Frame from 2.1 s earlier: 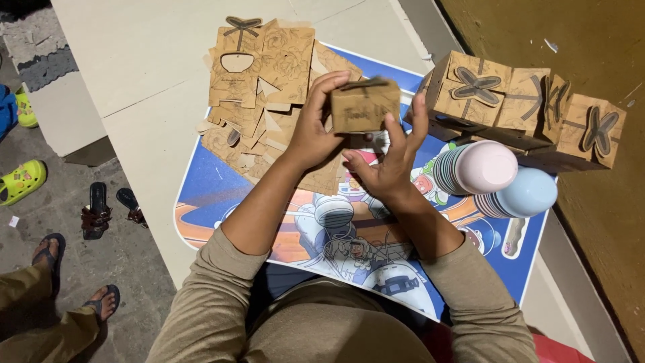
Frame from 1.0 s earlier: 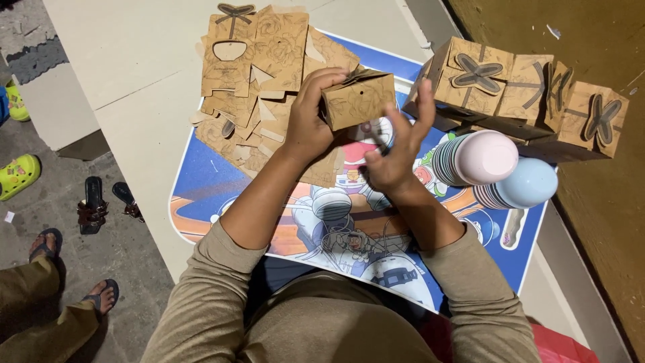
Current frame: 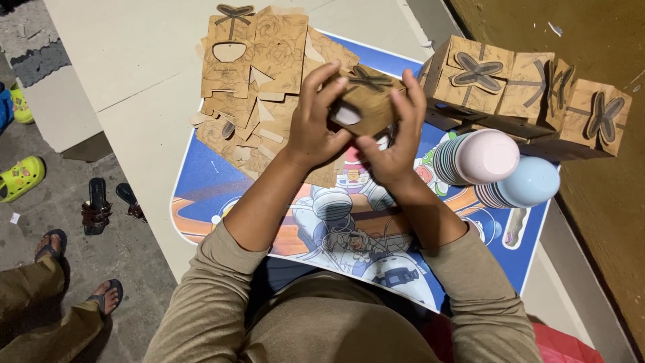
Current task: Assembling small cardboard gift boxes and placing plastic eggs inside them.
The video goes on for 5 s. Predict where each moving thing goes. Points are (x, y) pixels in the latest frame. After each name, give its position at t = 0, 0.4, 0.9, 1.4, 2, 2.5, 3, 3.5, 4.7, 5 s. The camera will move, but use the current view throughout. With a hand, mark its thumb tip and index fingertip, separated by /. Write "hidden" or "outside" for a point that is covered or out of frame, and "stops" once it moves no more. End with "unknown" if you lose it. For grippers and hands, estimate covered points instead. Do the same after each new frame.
assembled cardboard gift box with bow: (367, 102) (366, 103) (364, 98) (364, 103) (357, 113) (363, 117) (358, 119) (361, 121) (363, 113) (352, 129)
left hand: (361, 118)/(343, 80) (362, 121)/(346, 89) (361, 116)/(337, 76) (359, 127)/(340, 98) (360, 125)/(336, 76) (350, 121)/(358, 109) (346, 123)/(367, 92) (356, 123)/(337, 80) (356, 118)/(352, 84) (341, 115)/(350, 96)
right hand: (363, 139)/(392, 89) (394, 131)/(416, 78) (351, 147)/(373, 101) (370, 131)/(414, 98) (368, 121)/(384, 85) (375, 114)/(377, 83) (364, 125)/(371, 90) (370, 113)/(382, 93) (360, 122)/(392, 92) (333, 178)/(356, 97)

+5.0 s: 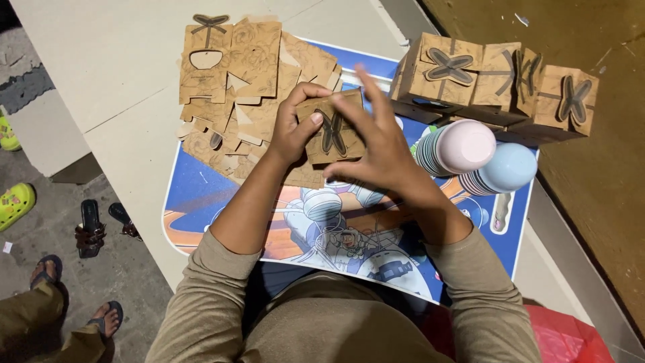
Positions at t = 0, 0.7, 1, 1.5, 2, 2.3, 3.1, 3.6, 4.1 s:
assembled cardboard gift box with bow: (332, 128) (526, 79) (527, 68) (519, 72) (515, 98) (516, 87) (520, 72) stops
foldable cardboard gift box blank: (231, 63) (231, 63) (231, 63) (231, 63) (231, 63) (231, 63) (231, 63) (231, 63) (241, 75)
left hand: (320, 115)/(328, 96) (290, 111)/(335, 82) (293, 110)/(336, 86) (313, 107)/(341, 91) (344, 129)/(352, 120) (347, 129)/(354, 117) (346, 131)/(354, 118) (312, 96)/(325, 88) (285, 118)/(264, 86)
right hand: (318, 177)/(332, 97) (505, 119)/(540, 55) (523, 107)/(541, 54) (529, 113)/(526, 87) (496, 159)/(512, 100) (490, 145)/(511, 91) (513, 126)/(507, 65) (481, 133)/(488, 91) (463, 145)/(469, 106)

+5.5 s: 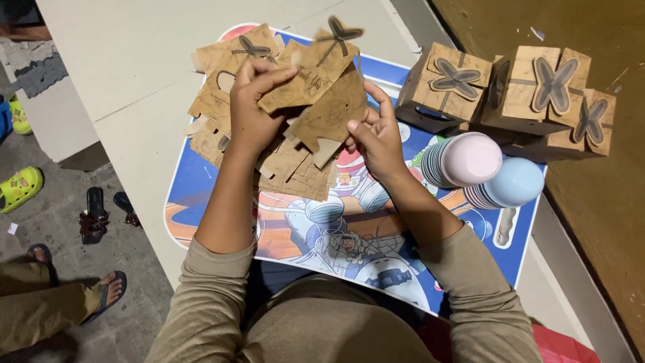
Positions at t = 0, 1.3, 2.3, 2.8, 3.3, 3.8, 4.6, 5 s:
foldable cardboard gift box blank: (317, 96) (311, 72) (343, 99) (360, 107) (352, 123) (350, 145) (350, 134) (327, 92)
left hand: (298, 88)/(294, 67) (304, 100)/(304, 96) (310, 92)/(302, 64) (334, 113)/(324, 68) (300, 93)/(298, 54) (353, 150)/(371, 149) (346, 144)/(359, 127) (322, 144)/(278, 65)
right hand: (351, 121)/(365, 85) (375, 133)/(372, 100) (366, 127)/(374, 103) (389, 126)/(375, 103) (391, 124)/(369, 112) (361, 127)/(345, 95) (414, 111)/(348, 99) (394, 131)/(391, 104)

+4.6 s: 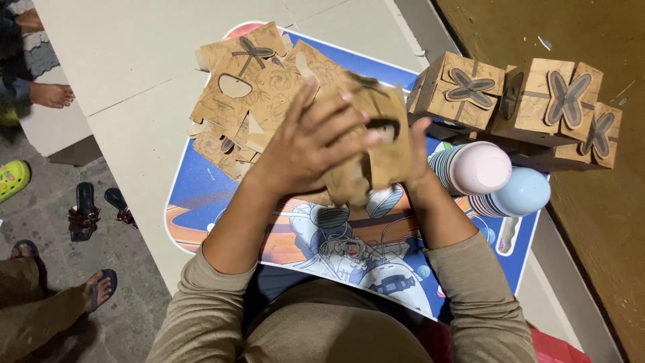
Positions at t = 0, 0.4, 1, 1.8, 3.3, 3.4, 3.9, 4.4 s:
foldable cardboard gift box blank: (365, 139) (344, 96) (344, 105) (343, 104) (355, 120) (358, 121) (362, 132) (361, 129)
left hand: (358, 149)/(375, 132) (336, 148)/(291, 66) (329, 152)/(311, 60) (350, 156)/(296, 68) (344, 143)/(313, 66) (342, 143)/(319, 67) (329, 181)/(338, 83) (350, 172)/(342, 84)
right hand: (427, 118)/(359, 102) (408, 137)/(403, 109) (374, 158)/(400, 101) (343, 161)/(378, 137) (351, 168)/(385, 122) (355, 168)/(385, 124) (350, 170)/(409, 124) (353, 168)/(402, 126)

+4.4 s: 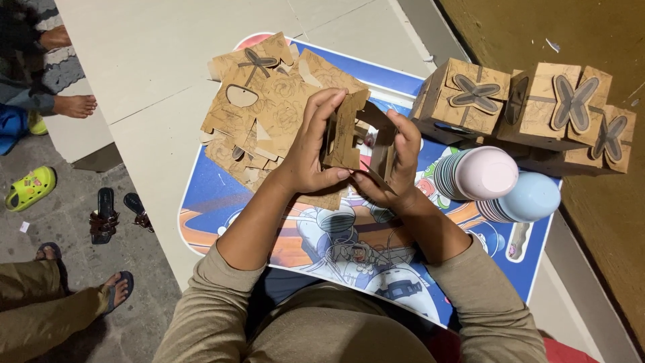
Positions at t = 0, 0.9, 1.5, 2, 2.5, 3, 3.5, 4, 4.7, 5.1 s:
foldable cardboard gift box blank: (363, 137) (366, 133) (349, 151) (339, 141) (368, 135) (367, 136) (366, 124) (362, 118) stops
left hand: (352, 179)/(344, 94) (355, 168)/(345, 86) (349, 154)/(336, 83) (323, 147)/(318, 78) (365, 178)/(341, 87) (369, 167)/(338, 99) (368, 163)/(330, 81) (359, 158)/(322, 80) (353, 162)/(319, 74) (353, 174)/(326, 82)
right hand: (356, 174)/(403, 134) (391, 202)/(403, 101) (375, 203)/(382, 111) (338, 216)/(378, 126) (367, 169)/(430, 100) (397, 168)/(415, 95) (372, 179)/(423, 98) (362, 160)/(365, 160) (380, 157)/(372, 146) (371, 146)/(376, 120)

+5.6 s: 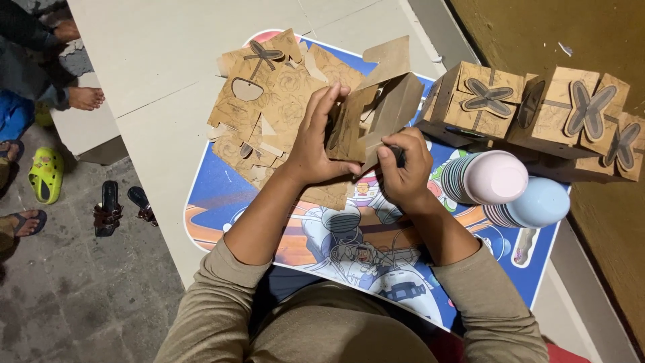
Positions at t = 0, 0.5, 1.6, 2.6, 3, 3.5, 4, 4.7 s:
foldable cardboard gift box blank: (373, 116) (374, 129) (363, 118) (372, 131) (368, 129) (368, 127) stops
left hand: (364, 176)/(339, 83) (352, 184)/(344, 91) (339, 182)/(324, 79) (345, 185)/(339, 85) (344, 176)/(340, 83) (353, 175)/(341, 82) (361, 164)/(347, 84) (360, 160)/(340, 83)
right hand: (383, 149)/(386, 139) (381, 162)/(382, 154) (376, 197)/(418, 131) (390, 198)/(424, 114) (380, 200)/(412, 119) (401, 190)/(397, 115) (362, 176)/(404, 108) (362, 166)/(410, 110)

